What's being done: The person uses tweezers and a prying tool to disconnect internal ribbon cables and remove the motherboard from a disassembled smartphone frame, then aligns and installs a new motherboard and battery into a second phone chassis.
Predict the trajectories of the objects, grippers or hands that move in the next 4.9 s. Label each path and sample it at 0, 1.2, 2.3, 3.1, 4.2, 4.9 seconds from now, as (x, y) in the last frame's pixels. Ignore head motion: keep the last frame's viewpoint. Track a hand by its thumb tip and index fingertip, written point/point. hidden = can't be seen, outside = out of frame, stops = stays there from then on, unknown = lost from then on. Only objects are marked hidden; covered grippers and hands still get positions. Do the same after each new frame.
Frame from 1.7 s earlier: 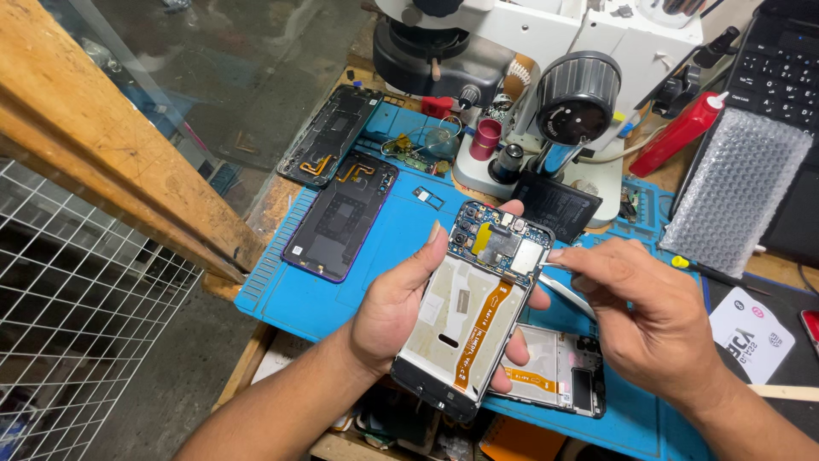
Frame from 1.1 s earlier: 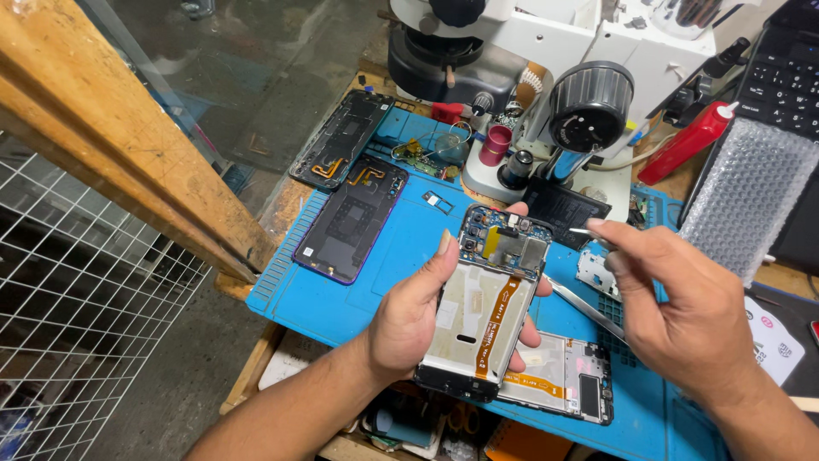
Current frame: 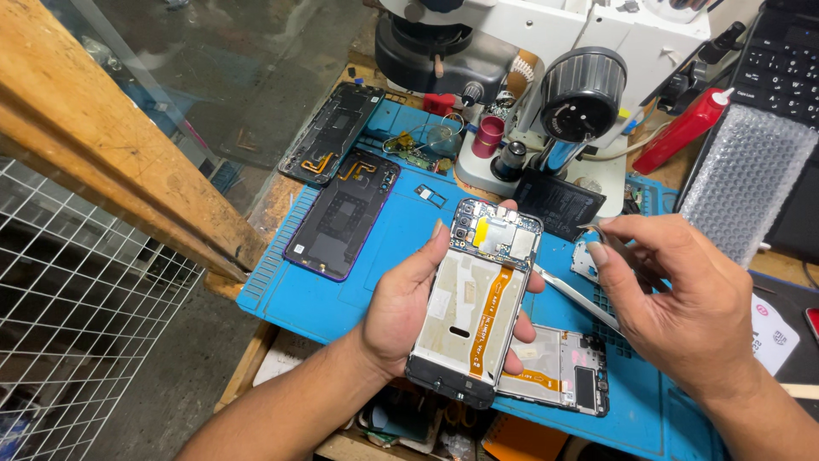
phone chassis with orange ribbon cable: (475, 305) (488, 311) (488, 313) stops
blue phone motherboard with yellow tape: (498, 236) (514, 252) (513, 249) (513, 252) (506, 245) (506, 245)
curved metal tweezers: (624, 243) (605, 241) (595, 241) (605, 254) (602, 262) (603, 265)
left hand: (438, 221)/(512, 207) (451, 238)/(522, 221) (451, 234)/(519, 218) (453, 235)/(521, 219) (442, 233)/(513, 212) (442, 230)/(516, 210)
right hand: (596, 251)/(611, 226) (601, 255)/(603, 238) (585, 259)/(587, 235) (586, 263)/(587, 237) (590, 270)/(604, 250) (585, 272)/(594, 246)

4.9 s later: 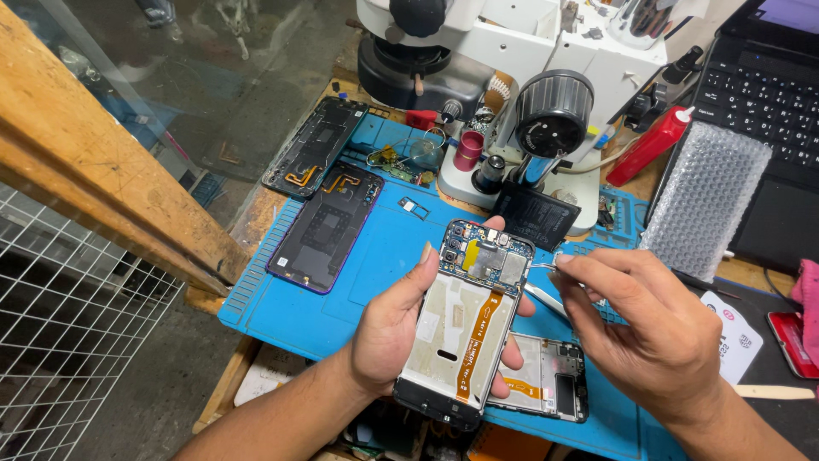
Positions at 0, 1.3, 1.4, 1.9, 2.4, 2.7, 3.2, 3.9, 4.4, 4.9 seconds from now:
phone chassis with orange ribbon cable: (465, 325) (461, 316) (459, 303) (497, 381) (511, 434) outside outside outside stops
phone chassis with orange ribbon cable: (543, 376) (543, 376) (543, 376) (543, 376) (543, 376) (543, 376) (508, 346) (511, 331) stops
blue phone motherboard with yellow tape: (488, 257) (482, 253) (476, 241) (538, 325) (537, 385) (520, 445) (527, 442) (520, 435) stops
curved metal tweezers: (578, 275) hidden hidden (651, 313) (642, 336) (638, 369) (584, 359) (597, 392) (604, 423) (612, 418)
left hand: (425, 243)/(496, 223) (418, 238)/(492, 215) (412, 232)/(485, 205) (477, 296)/(547, 339) (476, 367)/(554, 402) (465, 425)/(547, 442) (472, 429)/outside (472, 429)/(548, 458) (470, 430)/(546, 454) (471, 425)/(552, 456)
right hand: (562, 283)/(569, 257) (656, 314)/(665, 279) (653, 336)/(660, 300) (633, 320)/(647, 287) (618, 340)/(630, 311) (600, 372)/(623, 336) (547, 400)/(569, 339) (585, 401)/(592, 376) (594, 434)/(599, 406) (600, 435)/(618, 409)

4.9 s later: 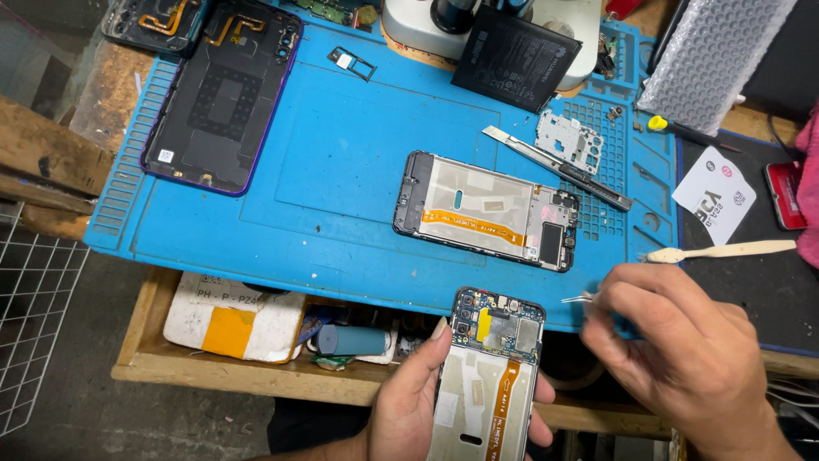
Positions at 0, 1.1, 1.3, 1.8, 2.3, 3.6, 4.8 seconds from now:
curved metal tweezers: (601, 301) (614, 309) (592, 304) (581, 309) (580, 309) (590, 316) (589, 317)
right hand: (585, 317)/(611, 293) (596, 306)/(621, 301) (581, 315)/(599, 300) (566, 320)/(576, 301) (570, 325)/(578, 304) (571, 329)/(575, 317) (575, 333)/(580, 314)

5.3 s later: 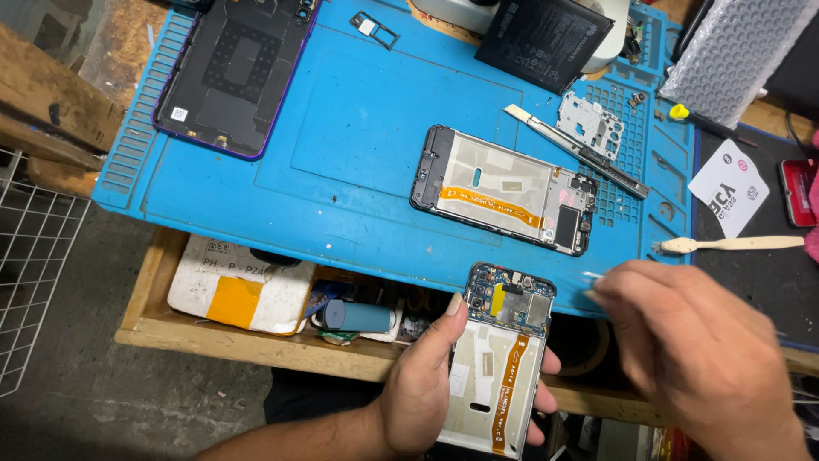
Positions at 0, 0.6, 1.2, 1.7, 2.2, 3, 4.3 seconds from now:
curved metal tweezers: (612, 284) (566, 390) (573, 409) (586, 373) (579, 353) (606, 360) (606, 334)
left hand: (454, 297)/(543, 334) (459, 306)/(523, 314) (452, 295)/(544, 331) (454, 293)/(546, 329) (458, 300)/(540, 334) (457, 295)/(549, 349) (453, 296)/(536, 325)
right hand: (603, 301)/(614, 280) (525, 425)/(534, 332) (534, 450)/(553, 336) (549, 436)/(560, 331) (544, 366)/(548, 322) (580, 358)/(576, 325) (587, 357)/(582, 317)

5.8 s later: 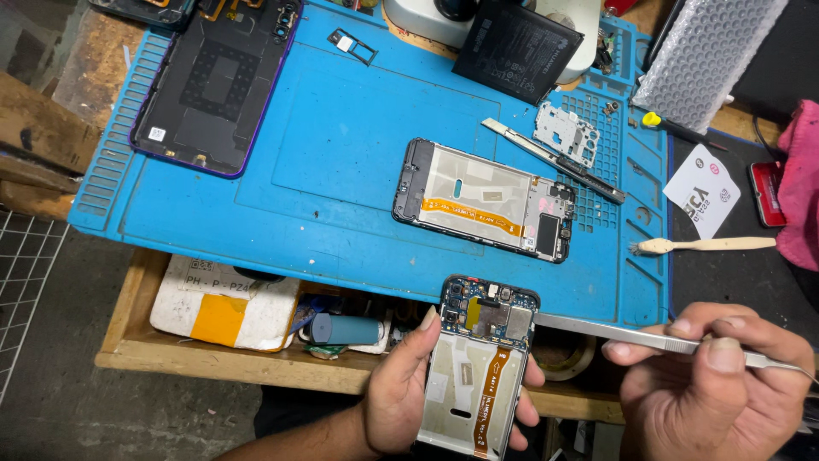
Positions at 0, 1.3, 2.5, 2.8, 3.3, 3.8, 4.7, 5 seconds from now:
phone chassis with orange ribbon cable: (476, 374) (472, 372) (468, 365) (474, 366) (481, 368) (479, 365) (473, 366) (455, 358)
blue phone motherboard with yellow tape: (489, 312) (481, 308) (475, 300) (482, 302) (492, 296) (491, 293) (616, 221) (614, 219)
curved metal tweezers: (672, 344) (626, 322) (629, 327) (649, 337) (588, 324) (570, 313) (697, 270) (675, 268)
left hand: (432, 308)/(526, 347) (419, 307)/(522, 339) (417, 304)/(518, 330) (422, 303)/(521, 322) (429, 306)/(519, 311) (429, 301)/(525, 324) (418, 295)/(522, 314) (427, 314)/(495, 297)
right hand: (729, 339)/(729, 336) (639, 314)/(603, 311) (637, 324)/(607, 307) (666, 334)/(628, 329) (532, 364)/(556, 251) (521, 336)/(533, 262) (617, 272)/(664, 221) (607, 260)/(662, 227)

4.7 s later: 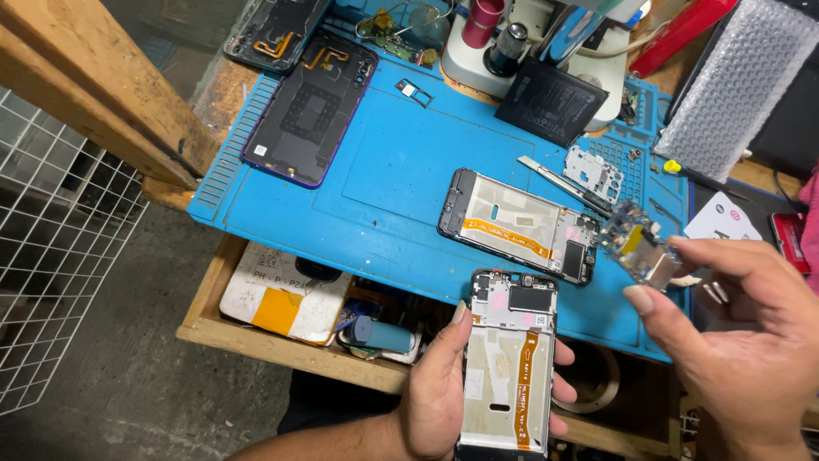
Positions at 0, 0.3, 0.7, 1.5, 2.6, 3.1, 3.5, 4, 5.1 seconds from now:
phone chassis with orange ribbon cable: (508, 371) (493, 358) (449, 337) (356, 153) (344, 159) stops
blue phone motherboard with yellow tape: (641, 248) (640, 251) (668, 242) (737, 249) (679, 280) (647, 248) (633, 246) (671, 224) (623, 225)
curved metal tweezers: (714, 293) (697, 297) (736, 307) (723, 328) (770, 372) (702, 356) (703, 334) (724, 305) (672, 257)
left hand: (462, 303)/(554, 328) (472, 315)/(531, 310) (444, 319)/(477, 274) (372, 130)/(361, 64) (674, 396)/(655, 325) (662, 285)/(646, 275) (631, 272)/(608, 267) (646, 273)/(618, 210) (554, 274)/(557, 254)
right hand: (643, 293)/(684, 251) (634, 288)/(684, 259) (679, 288)/(703, 248) (782, 281)/(687, 278) (653, 322)/(752, 285) (618, 302)/(709, 266) (624, 287)/(709, 230) (648, 264)/(739, 208) (612, 263)/(642, 194)

